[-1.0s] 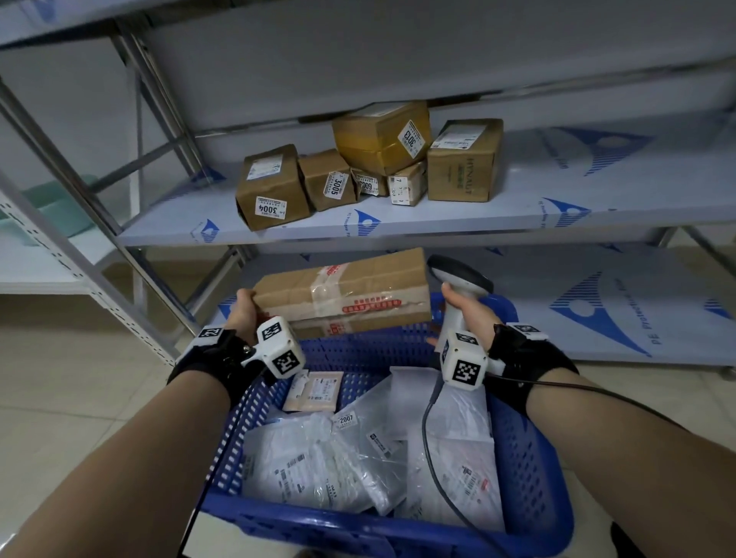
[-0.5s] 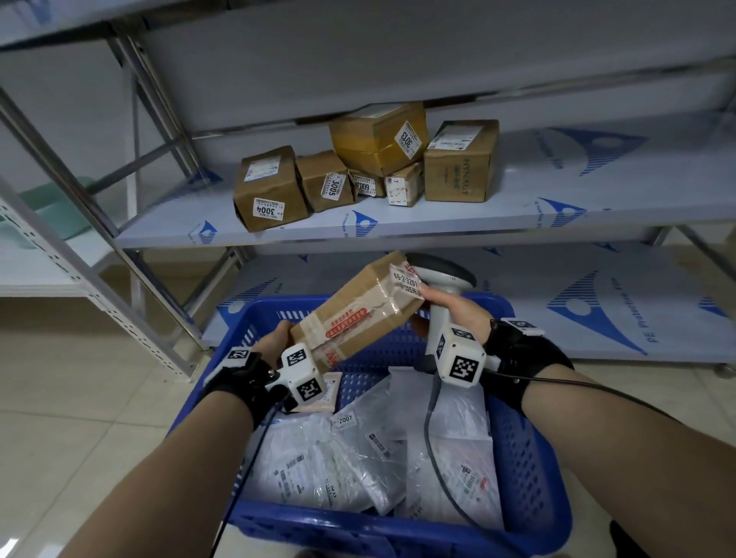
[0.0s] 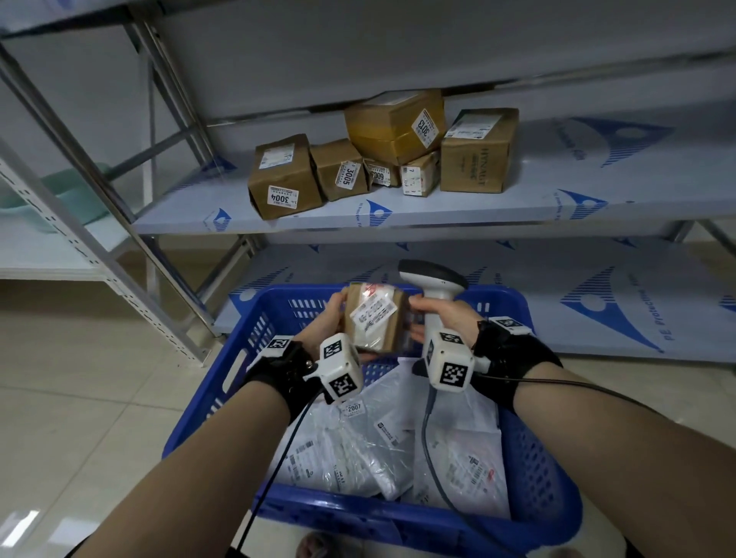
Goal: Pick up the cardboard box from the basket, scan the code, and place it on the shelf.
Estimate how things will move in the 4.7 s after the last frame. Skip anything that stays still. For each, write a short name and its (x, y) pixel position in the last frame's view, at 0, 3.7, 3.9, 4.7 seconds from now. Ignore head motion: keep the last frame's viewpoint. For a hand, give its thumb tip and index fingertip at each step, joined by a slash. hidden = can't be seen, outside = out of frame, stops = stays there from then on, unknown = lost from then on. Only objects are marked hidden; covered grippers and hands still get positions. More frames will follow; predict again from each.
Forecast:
long taped cardboard box: (374, 316) hidden (341, 224) (313, 119)
handheld barcode scanner: (434, 286) (429, 262) (450, 223) (456, 163)
right hand: (404, 306)/(406, 306) (405, 270)/(407, 283) (421, 234)/(421, 245) (431, 170)/(433, 177)

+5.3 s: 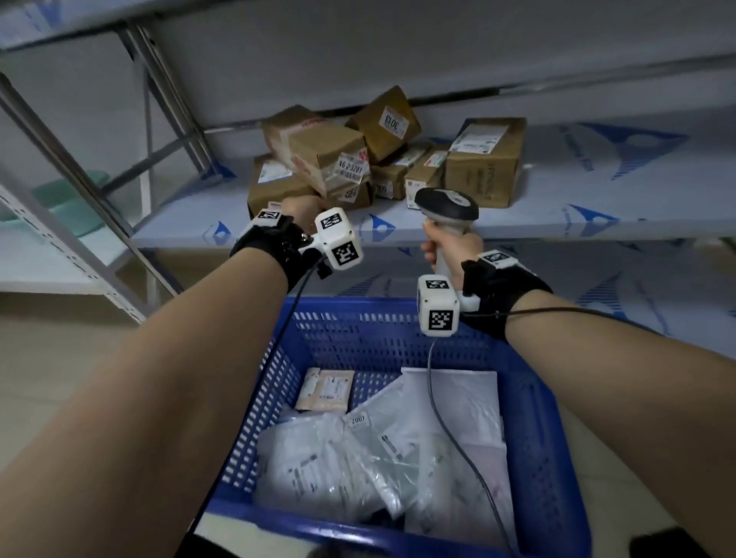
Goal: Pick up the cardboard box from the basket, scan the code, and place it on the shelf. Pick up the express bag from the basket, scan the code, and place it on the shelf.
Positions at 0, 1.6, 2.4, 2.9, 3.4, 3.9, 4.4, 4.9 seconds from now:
handheld barcode scanner: (447, 216) (464, 386) (492, 338) (501, 325) (493, 303) (495, 300) (511, 300) (512, 317)
white bubble mailer: (453, 412) (441, 400) (379, 332) (393, 336) (401, 359) (405, 361) (416, 355) (397, 324)
left hand: (321, 211)/(322, 213) (442, 404)/(428, 422) (326, 327)/(323, 334) (325, 370)/(339, 374) (378, 363)/(356, 357) (365, 352)/(362, 354) (358, 375)/(348, 400) (366, 354)/(363, 360)
right hand: (423, 224)/(427, 234) (453, 387)/(456, 392) (460, 335)/(472, 353) (469, 350)/(467, 349) (459, 331)/(467, 323) (463, 327)/(468, 323) (473, 323)/(482, 324) (475, 338)/(477, 339)

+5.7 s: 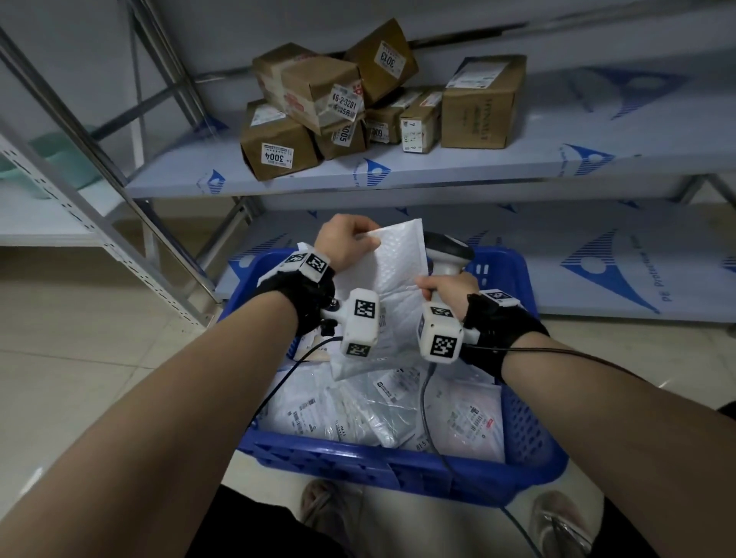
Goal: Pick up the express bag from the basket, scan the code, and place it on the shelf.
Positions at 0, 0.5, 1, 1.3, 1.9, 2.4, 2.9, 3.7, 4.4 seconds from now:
handheld barcode scanner: (447, 257) (479, 246) (422, 272) (415, 275) (415, 271) (417, 271) (422, 264) (417, 279) (418, 278)
white bubble mailer: (385, 288) (389, 271) (358, 260) (351, 263) (350, 260) (349, 257) (352, 254) (348, 247) (347, 246)
left hand: (376, 238)/(377, 228) (357, 316)/(353, 312) (336, 300)/(334, 299) (331, 298)/(329, 299) (327, 294)/(326, 295) (329, 290)/(326, 291) (331, 286)/(327, 288) (327, 282)/(323, 282) (327, 279)/(323, 282)
right hand: (417, 284)/(430, 291) (444, 260)/(446, 265) (407, 299)/(410, 301) (403, 302)/(408, 309) (401, 299)/(404, 300) (402, 297)/(406, 302) (407, 276)/(408, 285) (404, 305)/(406, 308) (406, 304)/(406, 305)

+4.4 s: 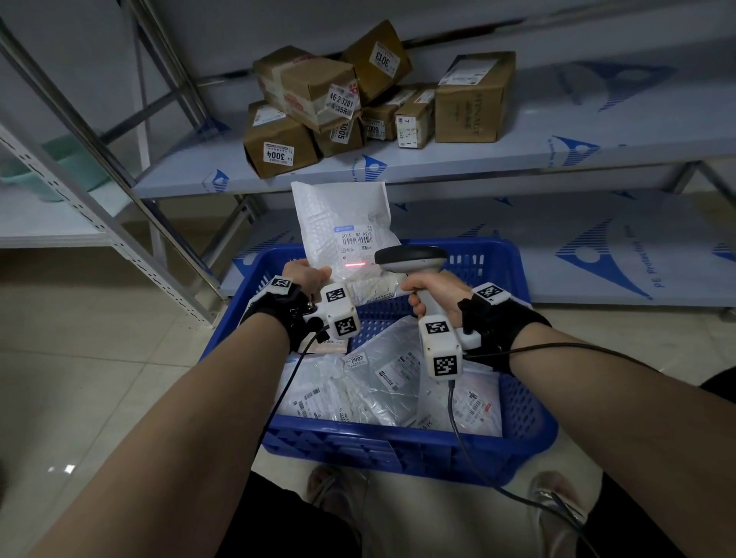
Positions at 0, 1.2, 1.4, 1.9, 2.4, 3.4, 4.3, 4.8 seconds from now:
handheld barcode scanner: (414, 266) (417, 255) (418, 251) (418, 249) (486, 142) (513, 113) (466, 263) (464, 302)
white bubble mailer: (346, 238) (341, 221) (349, 218) (347, 210) (371, 115) (459, 48) (465, 57) (465, 57)
left hand: (328, 270)/(325, 273) (320, 259)/(318, 260) (322, 259)/(321, 260) (323, 250)/(320, 250) (322, 151)/(322, 150) (418, 84)/(408, 65) (383, 281)/(381, 282) (418, 359)/(412, 357)
right hand: (403, 290)/(403, 291) (405, 280)/(410, 283) (403, 275)/(408, 282) (406, 276)/(408, 280) (452, 159)/(454, 169) (484, 127)/(493, 134) (439, 273)/(453, 282) unknown

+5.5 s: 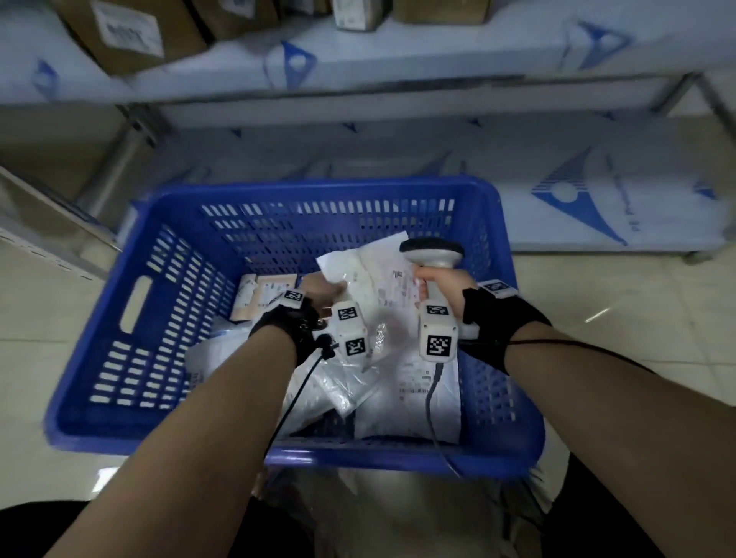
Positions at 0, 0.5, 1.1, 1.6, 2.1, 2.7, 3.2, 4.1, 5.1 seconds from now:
handheld barcode scanner: (432, 258) (444, 195) (434, 187) (437, 180) (368, 216) (368, 213) (371, 214) (429, 194) (418, 194)
pinkish-white express bag: (382, 288) (296, 226) (297, 239) (269, 231) (265, 207) (274, 205) (278, 201) (309, 204) (274, 220)
left hand: (347, 283)/(343, 289) (229, 228)/(239, 225) (261, 212)/(220, 189) (239, 205)/(232, 204) (252, 235)/(249, 233) (260, 226)/(252, 233) (260, 231)/(254, 230) (274, 225)/(275, 221) (254, 231)/(249, 222)
right hand: (405, 270)/(411, 279) (410, 221)/(420, 231) (408, 234)/(416, 236) (401, 215)/(407, 220) (344, 244)/(349, 261) (345, 247)/(351, 260) (348, 248)/(351, 262) (392, 214)/(396, 212) (385, 224)/(394, 222)

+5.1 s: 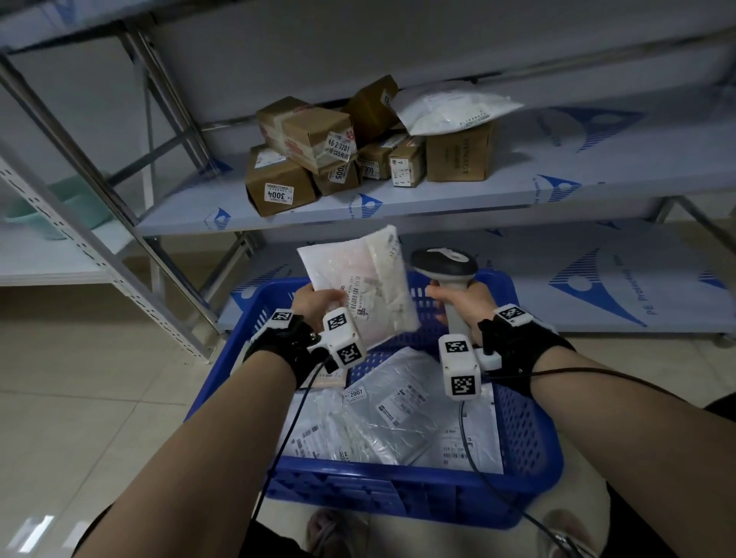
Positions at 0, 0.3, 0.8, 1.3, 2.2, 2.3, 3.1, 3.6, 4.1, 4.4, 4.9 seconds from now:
handheld barcode scanner: (445, 273) (425, 292) (420, 285) (424, 284) (424, 284) (423, 284) (467, 265) (470, 271) (448, 269) (474, 269) (438, 282)
pinkish-white express bag: (360, 286) (354, 281) (357, 279) (355, 276) (355, 279) (356, 279) (381, 295) (386, 295) (396, 316) (393, 299) (368, 285)
left hand: (341, 298)/(336, 294) (347, 298)/(339, 306) (350, 298)/(337, 306) (347, 294)/(345, 297) (346, 294)/(345, 294) (346, 293)/(345, 295) (354, 308)/(357, 313) (367, 289)/(365, 304) (387, 273)/(381, 267) (356, 277)/(323, 289) (351, 305)/(347, 309)
right hand: (425, 291)/(430, 290) (409, 309)/(411, 318) (407, 309)/(408, 316) (411, 308)/(414, 315) (411, 309)/(414, 316) (411, 307)/(413, 314) (437, 277)/(443, 281) (441, 284)/(449, 283) (430, 293)/(436, 296) (447, 285)/(456, 291) (420, 299)/(419, 303)

